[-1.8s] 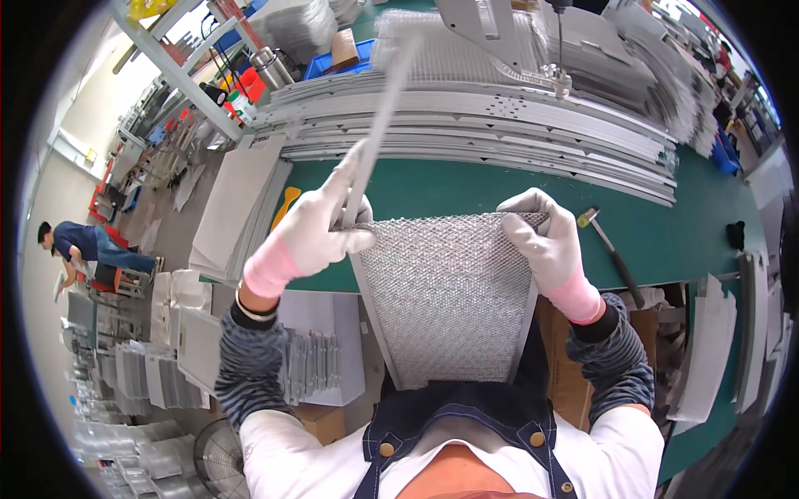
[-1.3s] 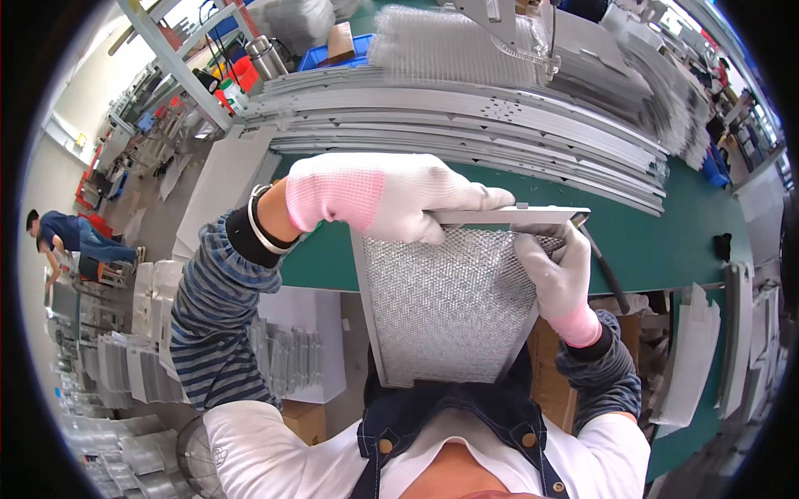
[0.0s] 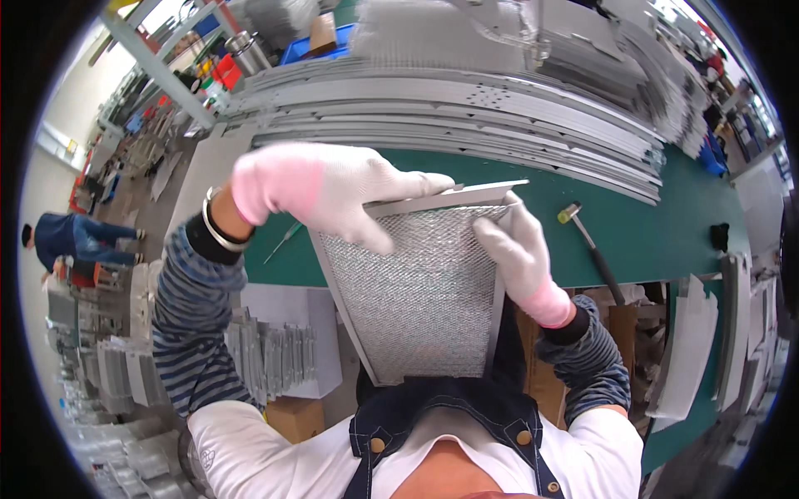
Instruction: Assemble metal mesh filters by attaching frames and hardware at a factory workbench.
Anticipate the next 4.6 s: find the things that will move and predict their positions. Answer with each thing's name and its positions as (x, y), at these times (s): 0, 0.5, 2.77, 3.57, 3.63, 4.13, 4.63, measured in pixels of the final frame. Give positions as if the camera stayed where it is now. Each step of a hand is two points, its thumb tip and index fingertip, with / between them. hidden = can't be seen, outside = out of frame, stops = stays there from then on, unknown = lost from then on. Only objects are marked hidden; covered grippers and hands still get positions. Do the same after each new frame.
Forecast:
framed metal mesh filter: (418, 289) (423, 295) (413, 158) (361, 152) (359, 155) (377, 152) (368, 148)
small mallet with yellow tip and black handle: (592, 249) (592, 249) (592, 249) (592, 242) (586, 244) (556, 164) (589, 80)
left hand: (377, 233)/(445, 185) (448, 234)/(487, 200) (303, 120)/(291, 101) (482, 184)/(452, 169) (478, 181)/(452, 168) (484, 172)/(461, 162) (479, 173)/(456, 164)
right hand: (481, 222)/(475, 196) (507, 223)/(500, 181) (550, 168)/(552, 171) (576, 221)/(578, 214) (570, 214)/(571, 207) (514, 165)/(514, 162) (533, 119)/(513, 111)

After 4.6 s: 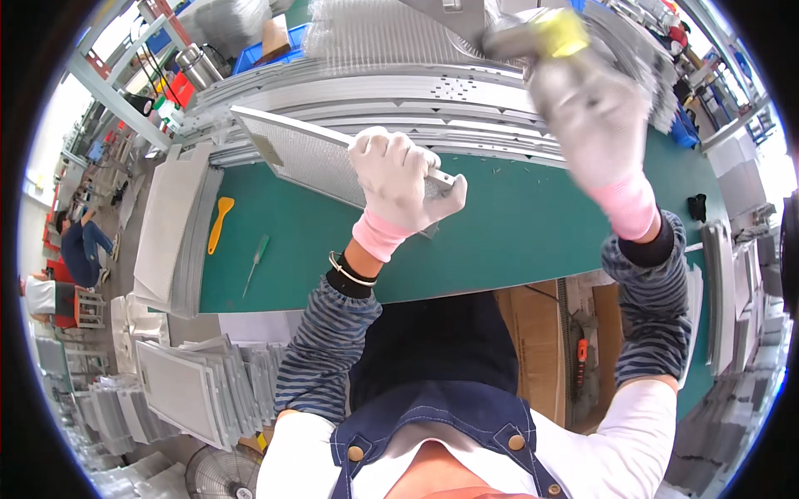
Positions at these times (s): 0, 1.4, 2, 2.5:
small mallet with yellow tip and black handle: (572, 72) (547, 230) (547, 230) hidden
orange and black power screwdriver with gray screw feeder: (452, 15) hidden (461, 23) (346, 102)
left hand: (453, 176)/(427, 170) (459, 179)/(445, 161) (462, 172)/(463, 145) (472, 190)/(451, 175)

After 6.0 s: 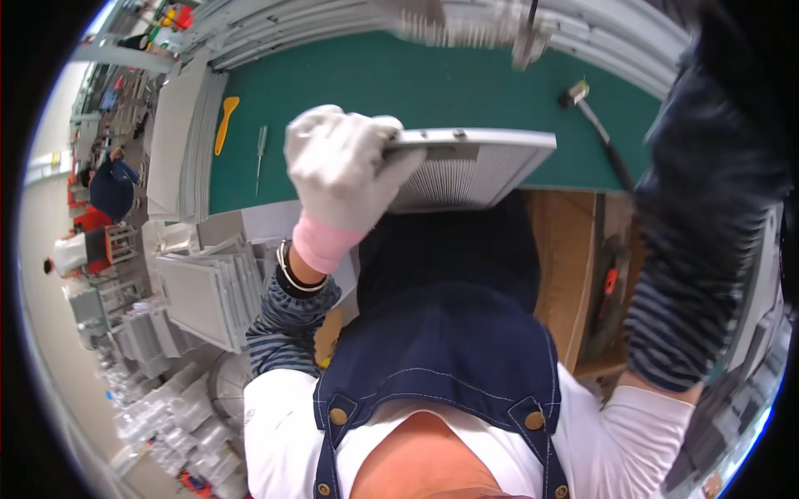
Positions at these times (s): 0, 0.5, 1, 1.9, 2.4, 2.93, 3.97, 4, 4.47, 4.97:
framed metal mesh filter: (449, 172) (489, 181) (488, 182) (478, 185) (480, 187) (487, 185) (484, 189) stops
orange and black power screwdriver with gray screw feeder: hidden outside outside outside (195, 97) (260, 23) (335, 58) (329, 59) (283, 45) outside
left hand: (423, 146)/(401, 136) (458, 146)/(464, 118) (469, 151)/(464, 120) (467, 155)/(459, 125) (475, 160)/(459, 127) (466, 157)/(458, 128) (486, 165)/(467, 135) (486, 165)/(468, 134) (475, 160)/(461, 114) (474, 156)/(446, 115)

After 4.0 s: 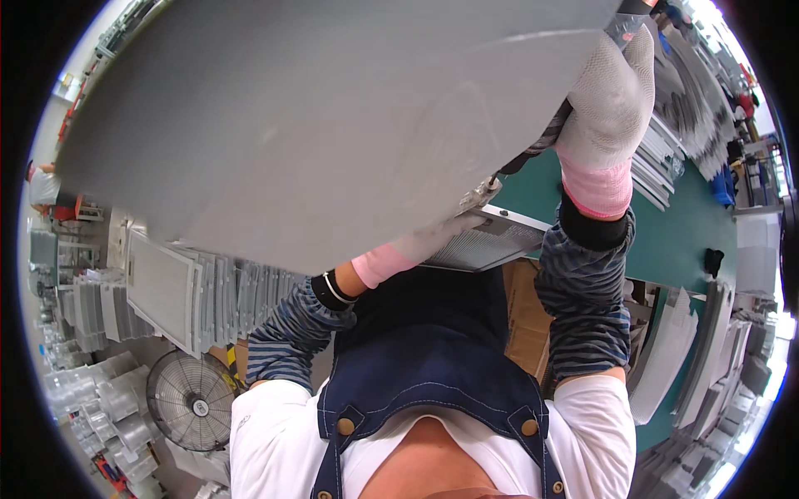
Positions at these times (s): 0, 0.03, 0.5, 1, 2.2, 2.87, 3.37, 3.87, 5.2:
framed metal mesh filter: (478, 243) (478, 243) (474, 246) (477, 243) (478, 240) (484, 260) (381, 217) (376, 187) (399, 214)
small mallet with yellow tip and black handle: (572, 199) (572, 199) (572, 199) (572, 199) (572, 199) (572, 199) (572, 199) (572, 199) (463, 167)
orange and black power screwdriver with gray screw feeder: (412, 112) (412, 112) (405, 93) (449, 23) (487, 63) (532, 132) hidden hidden hidden
left hand: (481, 224)/(472, 197) (481, 224)/(473, 197) (472, 219)/(470, 179) (474, 215)/(460, 178) (470, 211)/(475, 179) (458, 222)/(453, 183) (256, 172)/(254, 151) (227, 164)/(233, 143) (331, 166)/(335, 145)
right hand: (565, 39)/(554, 4) (557, 36)/outside (479, 11)/outside unknown

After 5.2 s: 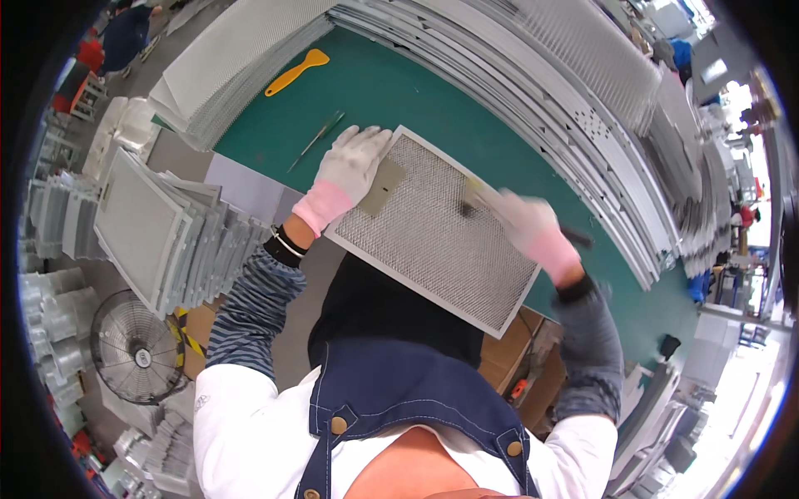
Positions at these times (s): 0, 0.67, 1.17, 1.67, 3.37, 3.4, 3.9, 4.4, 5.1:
framed metal mesh filter: (431, 231) (443, 207) (607, 237) (161, 132) (138, 216) stops
small mallet with yellow tip and black handle: (518, 215) (623, 312) stops
flat notched mesh sheet: (237, 52) (237, 52) (237, 52) (237, 52) (237, 52) (237, 52) outside hidden (449, 161)
left hand: (373, 154)/(385, 134) (358, 128)/(393, 120) (494, 239)/(506, 224) (110, 214)/(115, 202) (339, 11)/outside (333, 8)/outside unknown
right hand: (501, 211)/(482, 191) (506, 307)/(508, 284) (544, 243)/(554, 219) (566, 251)/(567, 237) (597, 66)/(600, 45) (589, 65)/(592, 42) (571, 88)/(582, 53) (578, 95)/(586, 58) (583, 78)/(594, 43)

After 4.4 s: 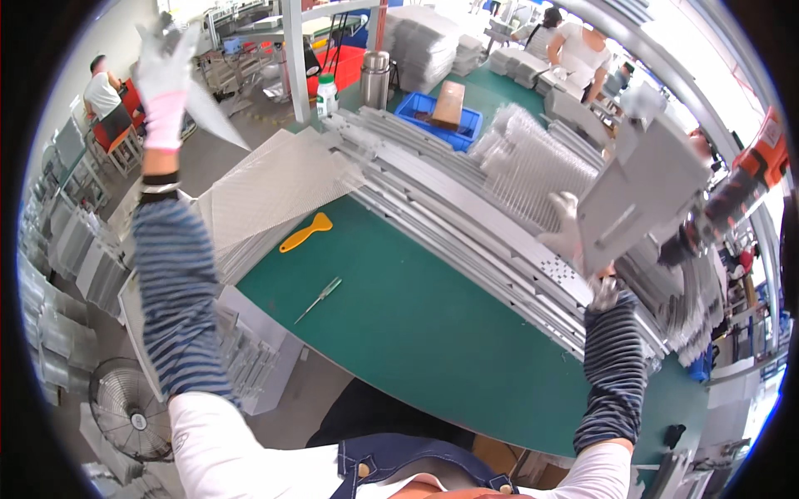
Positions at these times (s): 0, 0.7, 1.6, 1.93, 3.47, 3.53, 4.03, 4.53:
flat notched mesh sheet: (200, 100) (424, 328) (431, 346) (435, 346) (566, 281) (553, 277) (498, 303) (443, 350)
corrugated mesh sheet: (537, 172) (537, 172) (537, 172) (537, 172) hidden hidden hidden (546, 446)
left hand: (197, 26)/(173, 19) (396, 217)/(430, 225) (416, 240)/(443, 250) (423, 241)/(448, 252) (581, 180)/(579, 179) (579, 182)/(578, 179) (512, 168)/(531, 173) (425, 235)/(459, 252)
right hand: (547, 244)/(554, 205) (550, 228)/(561, 187) (534, 227)/(542, 198) (554, 223)/(564, 186) (728, 206)/(724, 189) (750, 206)/(747, 191) unknown

